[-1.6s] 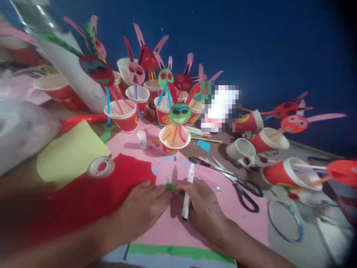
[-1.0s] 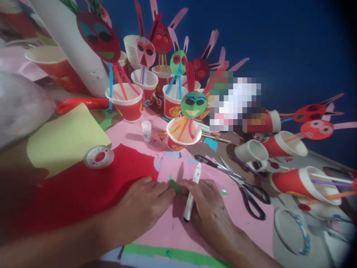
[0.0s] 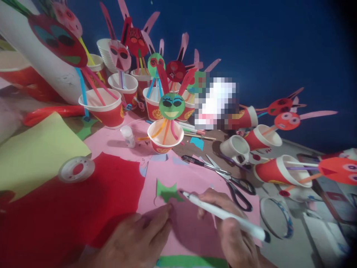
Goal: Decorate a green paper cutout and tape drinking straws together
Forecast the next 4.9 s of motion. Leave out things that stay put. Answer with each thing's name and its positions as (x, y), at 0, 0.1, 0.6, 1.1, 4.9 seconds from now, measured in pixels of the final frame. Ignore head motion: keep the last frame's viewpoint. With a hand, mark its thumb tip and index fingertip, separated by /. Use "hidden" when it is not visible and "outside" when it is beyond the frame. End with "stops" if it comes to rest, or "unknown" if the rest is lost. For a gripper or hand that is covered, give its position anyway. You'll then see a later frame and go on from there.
white marker pen: (206, 207) (212, 212) (208, 213) (205, 217) (196, 221)
left hand: (152, 239)/(170, 222) (153, 234)/(170, 220) (156, 237)/(168, 222) (155, 233)/(169, 222) (156, 228)/(167, 219)

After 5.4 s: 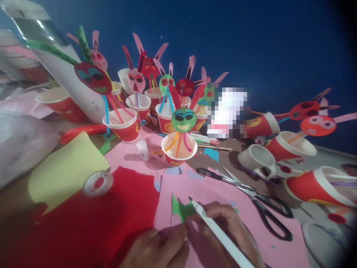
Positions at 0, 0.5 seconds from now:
white marker pen: (221, 235) (238, 224)
right hand: (203, 224)/(206, 220) (214, 210)/(215, 214)

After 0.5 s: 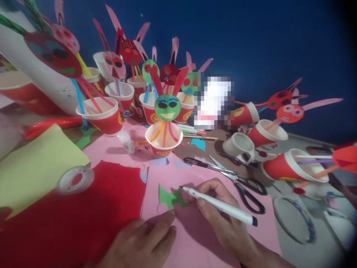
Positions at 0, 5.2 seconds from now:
white marker pen: (219, 205) (214, 213)
right hand: (198, 195)/(199, 199) (195, 205)/(190, 194)

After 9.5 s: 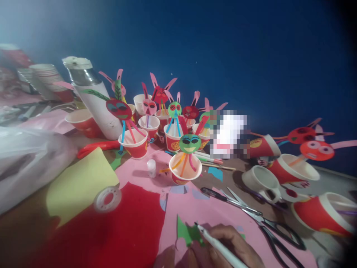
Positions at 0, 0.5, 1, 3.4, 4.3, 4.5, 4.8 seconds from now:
white marker pen: hidden hidden (232, 257) outside outside outside outside
large green paper scrap: (117, 160) (117, 160) (117, 160) (94, 223) (121, 250) stops

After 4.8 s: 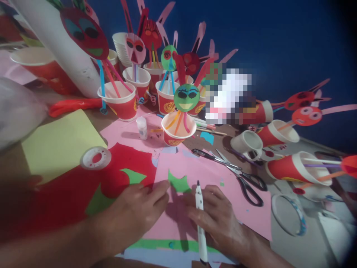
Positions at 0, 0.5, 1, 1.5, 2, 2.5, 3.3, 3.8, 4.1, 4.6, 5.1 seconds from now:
white marker pen: (201, 222) (203, 207) (199, 205) (196, 209) (199, 200) (205, 198) (200, 209) (203, 202) (202, 201) (203, 201) (207, 196)
left hand: (149, 202)/(166, 198) (148, 202)/(170, 195) (153, 199)/(171, 192) (155, 200)/(172, 193) (154, 201)/(172, 195) (154, 201)/(173, 193) (153, 200)/(172, 194) (165, 225)/(179, 223) (175, 219)/(185, 207) (175, 219)/(184, 212) (169, 219)/(183, 209)
right hand: (194, 210)/(185, 213) (195, 199)/(187, 198) (193, 200)/(186, 199) (190, 207)/(181, 203) (195, 200)/(187, 193) (192, 196)/(188, 189) (192, 200)/(186, 200) (193, 197)/(187, 194) (193, 195)/(188, 193) (192, 197)/(188, 190) (196, 194)/(194, 188)

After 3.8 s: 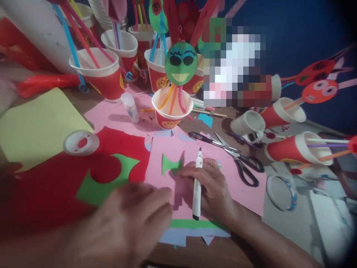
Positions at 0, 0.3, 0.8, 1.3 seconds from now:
left hand: (158, 207)/(173, 205) (169, 201)/(180, 189) (169, 201)/(179, 194) (163, 201)/(178, 191)
right hand: (188, 180)/(181, 177) (188, 178)/(182, 176) (187, 179)/(182, 173) (191, 176)/(189, 171)

